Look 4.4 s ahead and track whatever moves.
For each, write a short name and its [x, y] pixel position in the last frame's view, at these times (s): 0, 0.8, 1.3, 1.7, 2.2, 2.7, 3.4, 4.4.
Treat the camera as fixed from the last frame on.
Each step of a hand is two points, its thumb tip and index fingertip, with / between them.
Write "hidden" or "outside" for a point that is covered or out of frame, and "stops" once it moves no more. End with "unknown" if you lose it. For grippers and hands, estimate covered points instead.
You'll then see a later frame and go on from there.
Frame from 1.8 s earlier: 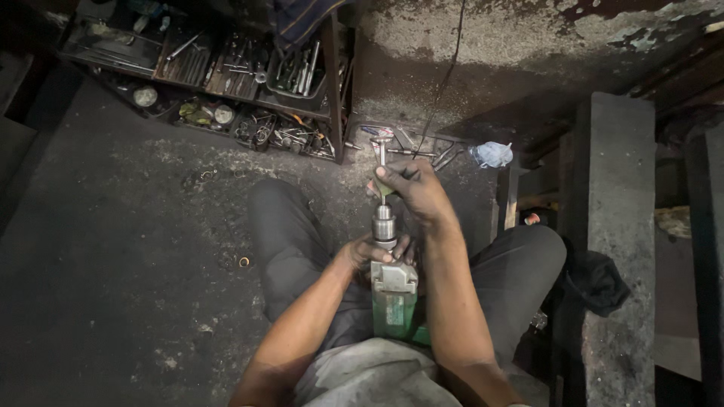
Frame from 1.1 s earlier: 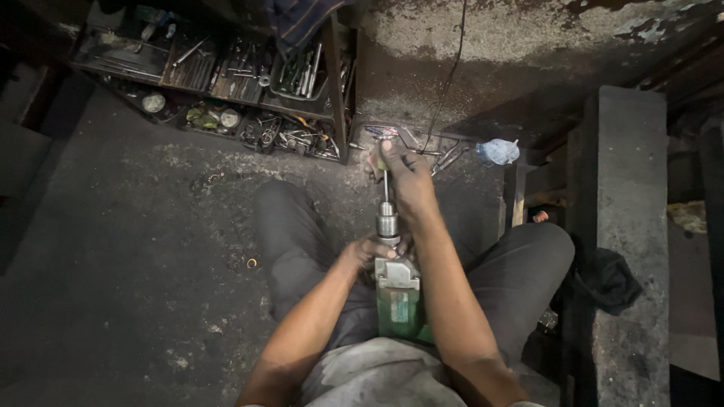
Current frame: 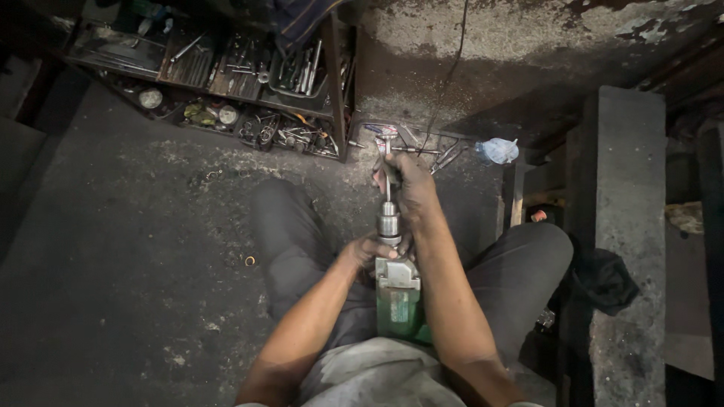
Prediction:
small green sandpaper piece: [390, 172] [397, 157] [394, 144] [394, 145] [393, 139] [385, 137] hidden hidden
right hand: [392, 156]/[382, 167] [408, 143]/[396, 146] [396, 142]/[390, 128] [400, 140]/[394, 131] [398, 138]/[394, 131] [385, 136]/[382, 130] [389, 136]/[376, 138] [366, 132]/[372, 145]

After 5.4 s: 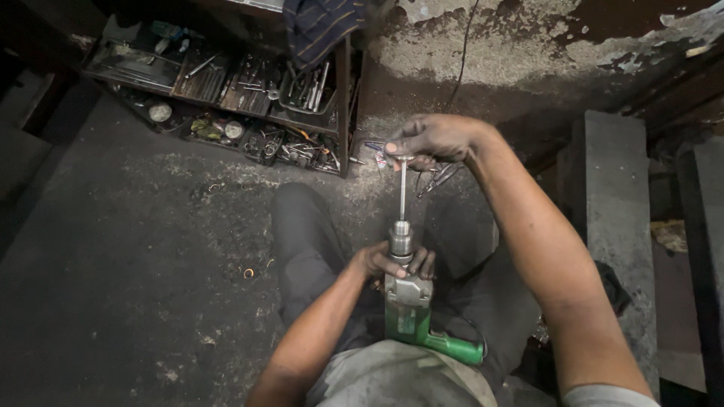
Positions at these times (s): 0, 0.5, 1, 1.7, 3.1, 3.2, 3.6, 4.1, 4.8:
small green sandpaper piece: hidden hidden hidden hidden [413, 154] [406, 152] [397, 148] [396, 150] [404, 152]
right hand: [392, 149]/[394, 162] [385, 149]/[395, 167] [394, 152]/[387, 163] [395, 153]/[395, 166] [396, 151]/[397, 162] [386, 137]/[382, 149] [405, 148]/[393, 140] [405, 149]/[394, 147] [404, 154]/[389, 148]

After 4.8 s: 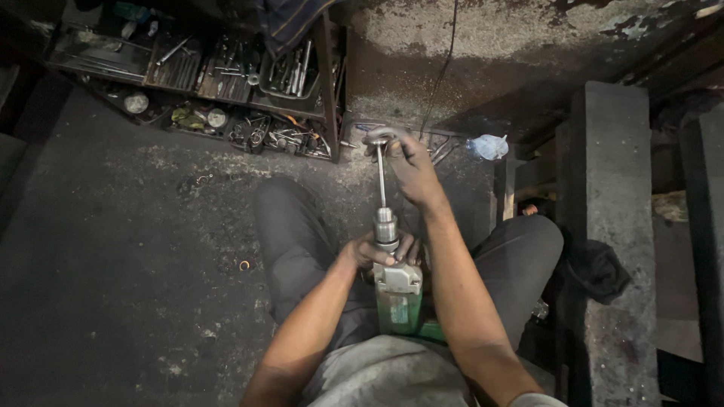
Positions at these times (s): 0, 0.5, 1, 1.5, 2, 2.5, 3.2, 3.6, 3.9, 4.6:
steel engine valve: [381, 173] [380, 174] [386, 195] [385, 166] [384, 169] stops
small green sandpaper piece: [387, 141] [385, 143] [384, 157] [408, 139] [404, 131] [396, 135] [392, 138] stops
right hand: [386, 144]/[371, 138] [403, 127]/[367, 142] [366, 159]/[363, 142] [428, 121]/[428, 115] [397, 125]/[388, 132] [421, 117]/[389, 137] [410, 118]/[387, 144] [405, 119]/[383, 145] [405, 118]/[380, 142] [403, 119]/[375, 140]

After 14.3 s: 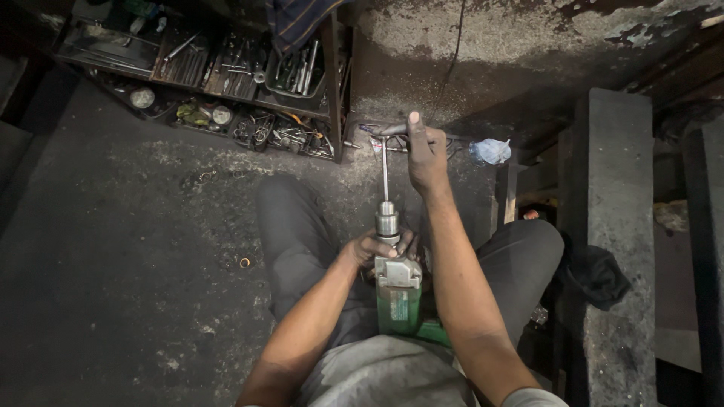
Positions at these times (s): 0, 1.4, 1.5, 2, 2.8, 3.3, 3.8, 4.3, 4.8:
right hand: [415, 117]/[386, 132] [414, 121]/[390, 134] [413, 121]/[391, 134] [408, 124]/[390, 134] [418, 129]/[397, 137] [415, 126]/[396, 137] [417, 126]/[396, 135] [409, 126]/[392, 135] [404, 128]/[387, 136]

